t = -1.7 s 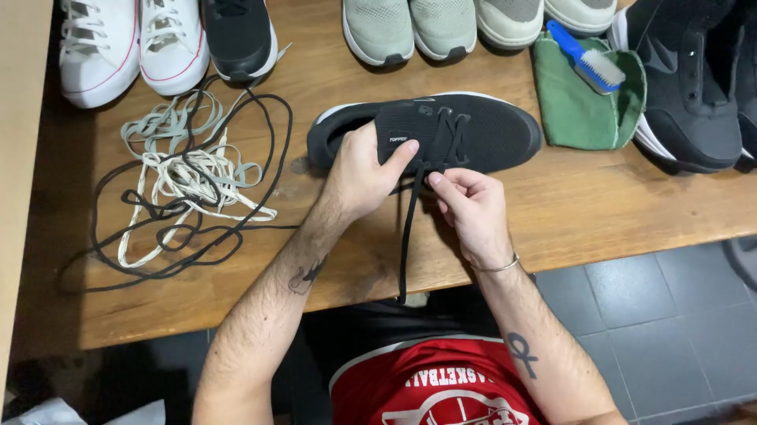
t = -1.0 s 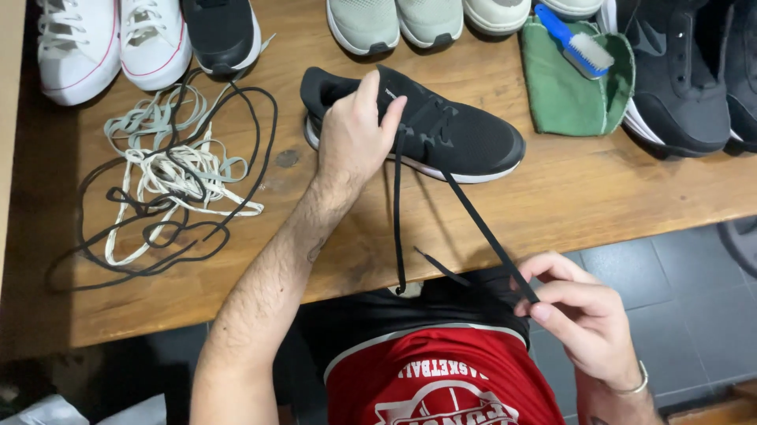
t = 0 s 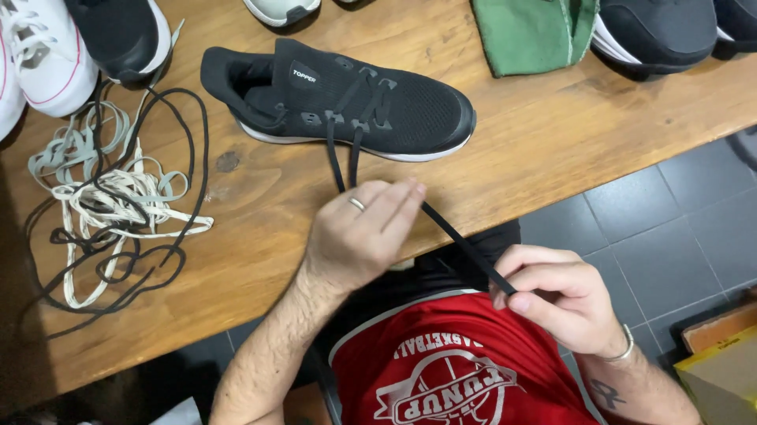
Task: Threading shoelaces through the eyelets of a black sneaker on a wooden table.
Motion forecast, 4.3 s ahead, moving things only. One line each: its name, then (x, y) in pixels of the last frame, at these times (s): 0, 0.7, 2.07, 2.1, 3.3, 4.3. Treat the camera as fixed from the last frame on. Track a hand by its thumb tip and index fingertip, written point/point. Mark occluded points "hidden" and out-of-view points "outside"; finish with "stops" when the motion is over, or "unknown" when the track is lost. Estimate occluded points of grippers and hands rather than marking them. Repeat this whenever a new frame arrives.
black Topper sneaker: (343, 103) (343, 103) (343, 103) (343, 103) (344, 128) (343, 138)
flat black shoelace: (426, 210) (425, 194) (404, 204) (406, 206) (377, 198) (371, 208)
left hand: (414, 193)/(419, 188) (432, 224)/(444, 211) (451, 291)/(458, 290) (455, 295)/(460, 295) (321, 112)/(330, 133) (329, 136)/(334, 155)
right hand: (510, 299)/(497, 307) (500, 265)/(485, 285) (511, 244)/(515, 247) (512, 246)/(514, 246) (387, 121)/(378, 124) (367, 141)/(364, 146)

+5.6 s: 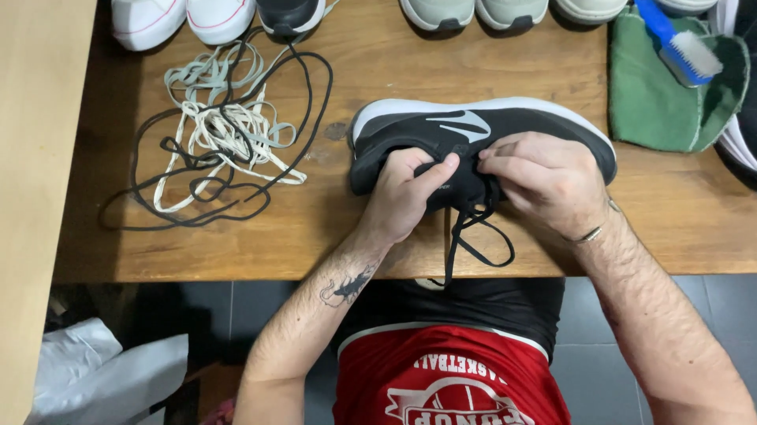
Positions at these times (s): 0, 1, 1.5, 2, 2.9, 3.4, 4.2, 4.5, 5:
left hand: (456, 150)/(448, 181) (447, 160)/(461, 151) (441, 155)/(448, 147) (443, 158)/(454, 151) (449, 169)/(458, 166) (452, 166)/(461, 166) (459, 162)/(466, 168) (464, 160)/(469, 168) (464, 152)/(469, 162)
right hand: (490, 164)/(477, 168) (490, 168)/(484, 166) (490, 167)/(483, 169) (488, 169)/(484, 168) (486, 154)/(481, 151) (486, 156)/(481, 155) (480, 160)/(478, 160) (483, 157)/(480, 156) (499, 142)/(498, 142)

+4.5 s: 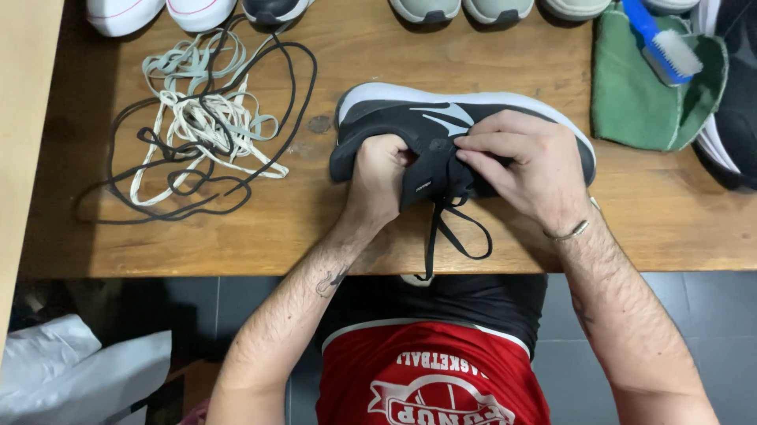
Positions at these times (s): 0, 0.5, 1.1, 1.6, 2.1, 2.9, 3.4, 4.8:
black Topper sneaker: (452, 139) (449, 137) (459, 141) (469, 140) (458, 138) (444, 179) stops
flat black shoelace: (447, 209) (441, 206) (471, 164) (490, 130) (507, 99) (484, 159) (473, 170) (465, 160)
left hand: (443, 152)/(448, 160) (443, 143)/(448, 153) (457, 98)/(428, 127) (473, 97)/(458, 120) (459, 115)/(476, 129) (413, 68)/(408, 77) (425, 173)/(406, 190) (200, 27)/(192, 34)
right hand: (461, 148)/(458, 147) (476, 134)/(476, 133) (612, 33)/(613, 34) unknown

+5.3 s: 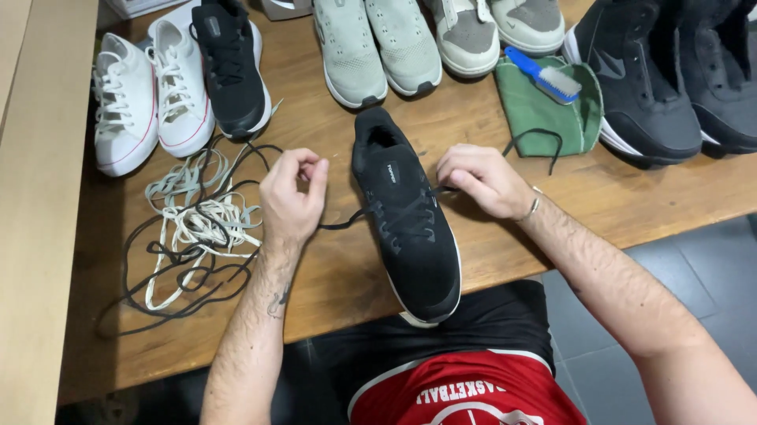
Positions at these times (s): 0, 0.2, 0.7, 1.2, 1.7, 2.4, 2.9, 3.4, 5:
flat black shoelace: (426, 198) (428, 195) (490, 202) (481, 222) (490, 238) (496, 233) (498, 227) (497, 232) hidden
left hand: (319, 160)/(315, 161) (365, 167)/(362, 169) (469, 201)/(460, 206) (447, 206)/(425, 210) (487, 206)/(484, 191) (473, 218)/(457, 220) (460, 209)/(447, 214) (462, 212)/(449, 218) (383, 175)/(353, 172)
right hand: (452, 167)/(438, 185) (438, 182)/(445, 199) (463, 213)/(479, 225) (549, 236)/(545, 257) (538, 243)/(533, 265) (530, 245)/(521, 267) (563, 249)/(556, 267) (605, 268)/(574, 274) unknown

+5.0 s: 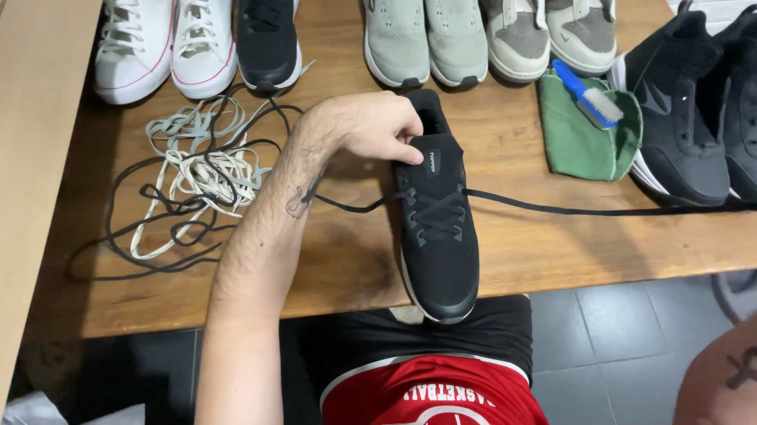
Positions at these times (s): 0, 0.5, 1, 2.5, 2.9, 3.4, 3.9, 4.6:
black Topper sneaker: (434, 207) (441, 207) (435, 191) (434, 167) (437, 172) stops
flat black shoelace: hidden (474, 174) (447, 168) (461, 136) (466, 136) (473, 137) (481, 144) (470, 146)
left hand: (417, 160)/(387, 151) (421, 164)/(386, 154) (427, 169)/(390, 183) (414, 168)/(412, 175) (414, 170)/(418, 173) (419, 181)/(412, 179) (423, 176)/(413, 178) (416, 178)/(412, 182)

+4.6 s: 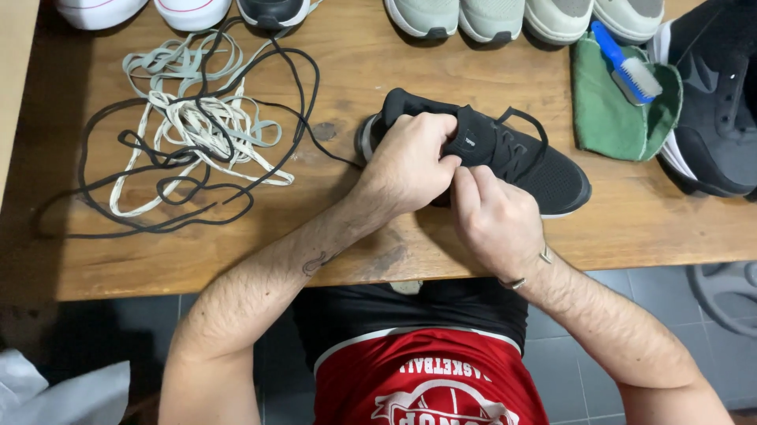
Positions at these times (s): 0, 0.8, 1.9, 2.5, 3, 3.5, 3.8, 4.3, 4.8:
black Topper sneaker: (479, 153) (489, 154) (482, 154) (484, 154) (491, 157) (493, 155) (493, 156) (499, 155) (486, 154)
flat black shoelace: (523, 122) (536, 123) (524, 129) (526, 129) (538, 129) (543, 126) (540, 129) (541, 127) (535, 132)
left hand: (454, 154)/(449, 158) (469, 165)/(454, 165) (460, 160)/(451, 156) (461, 159)/(467, 155) (467, 158)/(452, 166) (470, 154)/(452, 154) (470, 159)/(449, 159) (468, 155)/(447, 162) (439, 157)/(453, 163)
right hand: (462, 185)/(460, 169) (484, 180)/(482, 176) (466, 190)/(461, 170) (480, 175)/(476, 168) (480, 187)/(476, 182) (481, 180)/(478, 174) (484, 180)/(482, 176) (482, 174)/(478, 171) (499, 172)/(497, 174)

